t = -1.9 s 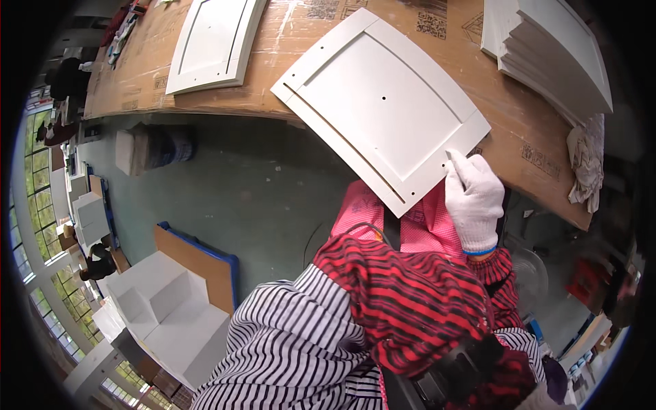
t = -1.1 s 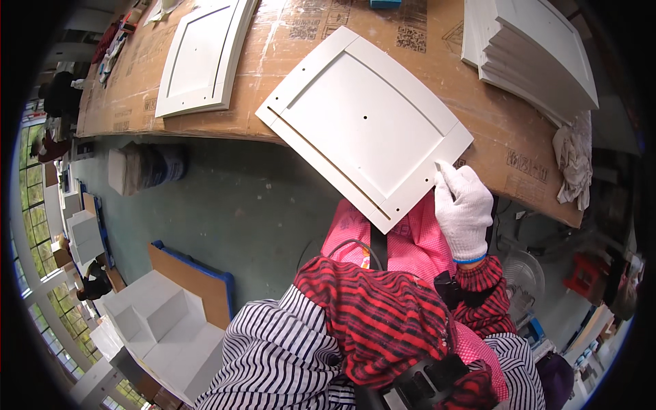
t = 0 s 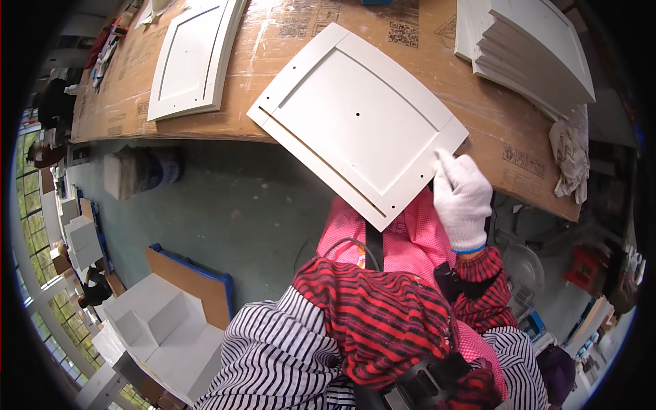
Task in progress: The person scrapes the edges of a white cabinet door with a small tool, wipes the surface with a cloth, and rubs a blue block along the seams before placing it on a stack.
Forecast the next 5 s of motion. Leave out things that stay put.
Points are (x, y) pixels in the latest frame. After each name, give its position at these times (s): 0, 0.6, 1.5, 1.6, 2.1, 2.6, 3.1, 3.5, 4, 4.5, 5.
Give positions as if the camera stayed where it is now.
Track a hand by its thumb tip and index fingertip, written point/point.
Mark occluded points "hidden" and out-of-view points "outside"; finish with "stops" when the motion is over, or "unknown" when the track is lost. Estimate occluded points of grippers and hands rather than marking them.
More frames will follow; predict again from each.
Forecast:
black-handled scraper tool: (438, 156) (428, 153) hidden hidden hidden (452, 122) (451, 120) hidden hidden hidden hidden
left hand: (566, 350)/(570, 343) (570, 354)/(576, 347) (572, 343)/(579, 333) (510, 134)/(510, 110) (372, 54)/(342, 22) (367, 53)/(338, 23) (364, 53)/(335, 23) (365, 50)/(335, 23) stops
right hand: (437, 167)/(438, 154) (434, 162)/(430, 147) (412, 195)/(406, 179) (417, 188)/(412, 177) (407, 202)/(399, 188) (457, 135)/(454, 120) (458, 131)/(453, 117) (454, 137)/(451, 120) (451, 139)/(447, 126) (450, 157)/(445, 151) (396, 230)/(385, 218)

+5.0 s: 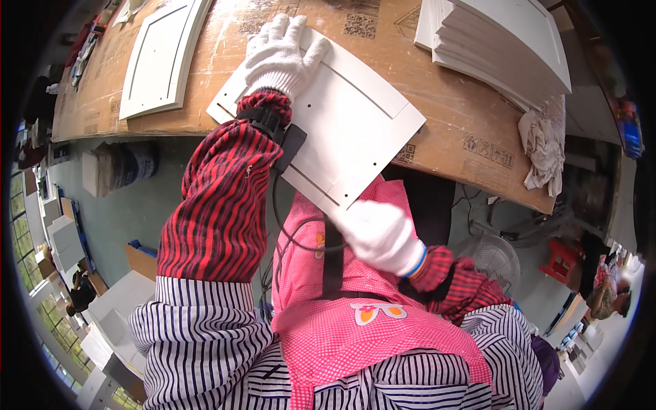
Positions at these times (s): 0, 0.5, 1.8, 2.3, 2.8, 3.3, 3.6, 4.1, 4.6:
white cabinet door: (317, 112) (318, 112) (300, 119) (302, 121) (303, 120) (307, 123) stops
black-handled scraper tool: hidden hidden hidden hidden (339, 189) (334, 54) (342, 42) (353, 25) (359, 29)
left hand: (322, 40)/(296, 13) (322, 39)/(298, 15) (308, 45)/(293, 27) (304, 46)/(292, 28) (307, 44)/(295, 26) (301, 38)/(291, 17) (301, 40)/(293, 20) (301, 42)/(295, 21) (299, 41)/(287, 20)
right hand: (351, 221)/(339, 210) (389, 156)/(381, 145) (333, 109)/(325, 102) (350, 112)/(337, 105) (354, 191)/(336, 179) (340, 54)/(334, 51) (344, 131)/(330, 127) (356, 25)/(355, 21) (300, 38)/(308, 38)

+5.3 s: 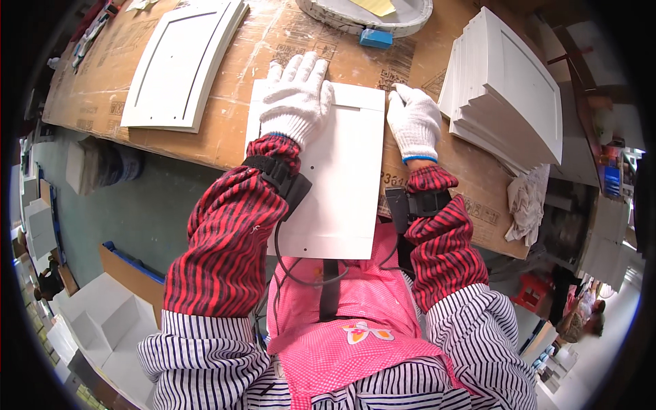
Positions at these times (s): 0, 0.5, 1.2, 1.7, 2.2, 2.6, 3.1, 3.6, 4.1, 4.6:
white cabinet door: (317, 168) (316, 165) (314, 161) (306, 160) (323, 199) (315, 132) (324, 128) (318, 136) (320, 131) (325, 130)
black-handled scraper tool: (394, 90) (382, 70) (413, 184) (423, 250) (411, 262) (443, 207) (439, 123) (425, 158) (409, 195) (391, 232)
right hand: (391, 90)/(394, 88) (389, 72)/(388, 65) (363, 279)/(352, 273) (426, 245)/(421, 238) (415, 251)/(406, 245) (436, 205)/(439, 193) (439, 121)/(438, 109) (412, 156)/(405, 143) (398, 227)/(393, 211) (398, 239)/(392, 227)

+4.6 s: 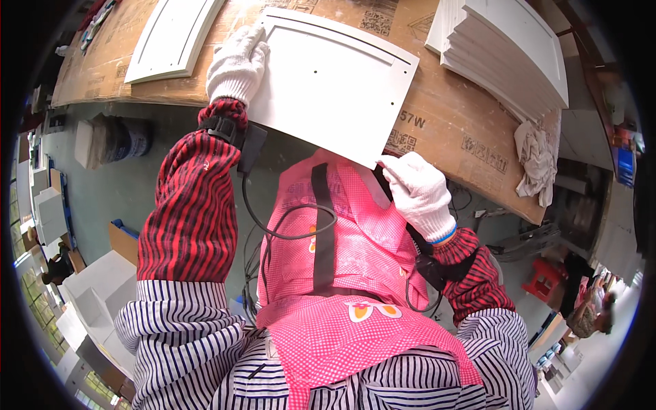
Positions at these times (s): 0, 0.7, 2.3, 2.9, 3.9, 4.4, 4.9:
black-handled scraper tool: (382, 166) (393, 173) (370, 146) (365, 152) (370, 141) (359, 157) (358, 153)
right hand: (391, 175)/(383, 160) (394, 176)/(385, 163) (379, 154)/(372, 135) (378, 160)/(368, 140) (378, 158)/(369, 138) (370, 161)/(361, 143) (370, 163)/(359, 147)

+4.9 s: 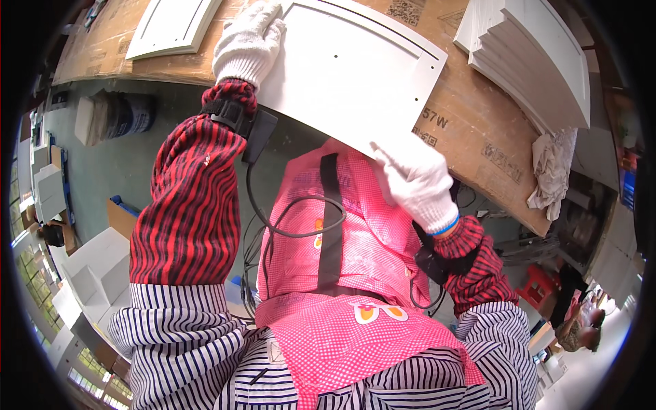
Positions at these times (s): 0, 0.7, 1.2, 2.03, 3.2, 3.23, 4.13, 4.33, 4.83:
black-handled scraper tool: (376, 149) (382, 149) (388, 142) (379, 162) (385, 144) (389, 152) (432, 68) (425, 82) (435, 71)
right hand: (387, 160)/(378, 142) (392, 159)/(383, 137) (394, 155)/(387, 136) (387, 169)/(383, 159) (396, 141)/(388, 122) (392, 154)/(384, 135) (432, 74)/(432, 64) (427, 86)/(424, 73) (435, 78)/(434, 67)

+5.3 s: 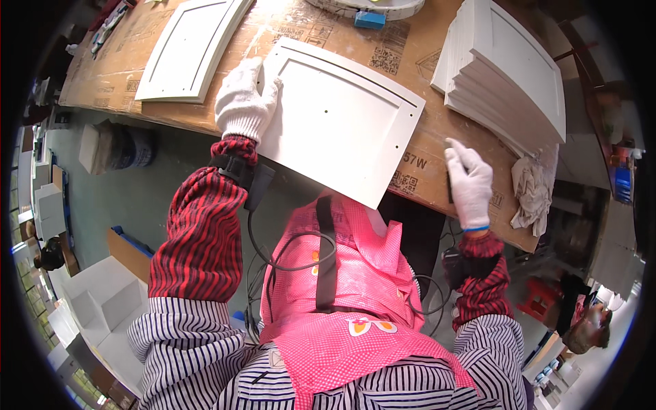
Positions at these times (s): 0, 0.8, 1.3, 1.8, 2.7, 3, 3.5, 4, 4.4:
white cabinet door: (328, 116) (308, 154) (273, 194) (270, 166) (398, 285) (401, 279) (407, 283) (397, 276) (394, 282)
black-handled scraper tool: (449, 174) (459, 159) stops
off-white cloth: (532, 194) (532, 194) (531, 200) (530, 206) (431, 249) (435, 261) (408, 290) (431, 291) (435, 312)
left hand: (274, 76)/(259, 61) (213, 160)/(226, 155) (254, 260)/(266, 240) (167, 225)/(179, 209) (345, 273)/(356, 248) (375, 282)/(376, 259) (356, 275)/(369, 253) (372, 272)/(377, 257) (369, 268)/(371, 254)
right hand: (450, 151)/(449, 142) (510, 177)/(525, 173) (508, 177)/(524, 174) (538, 192)/(540, 185) (381, 260)/(395, 250) (426, 258)/(434, 253) (366, 325)/(373, 322) (377, 314)/(389, 307) (415, 305)/(427, 299)

